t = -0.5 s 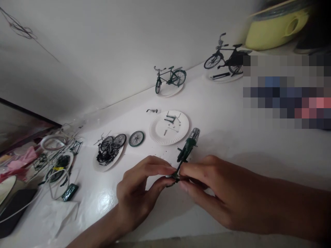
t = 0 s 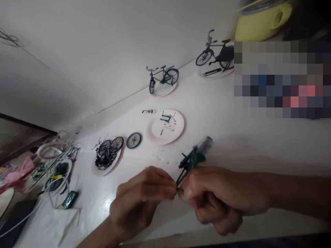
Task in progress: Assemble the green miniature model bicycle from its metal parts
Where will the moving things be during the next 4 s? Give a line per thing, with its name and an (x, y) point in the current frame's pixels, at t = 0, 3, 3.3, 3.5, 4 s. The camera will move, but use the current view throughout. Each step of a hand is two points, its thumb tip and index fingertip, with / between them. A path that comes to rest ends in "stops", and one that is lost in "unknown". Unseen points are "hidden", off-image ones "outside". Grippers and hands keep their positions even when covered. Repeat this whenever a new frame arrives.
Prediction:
partly assembled green model bicycle: (190, 163) (180, 148) (181, 149) (181, 148) (178, 144)
left hand: (166, 199)/(179, 198) (165, 164)/(162, 157) (166, 166)/(163, 159) (166, 167)/(163, 159) (161, 162)/(162, 155)
right hand: (191, 203)/(213, 194) (192, 164)/(183, 170) unknown

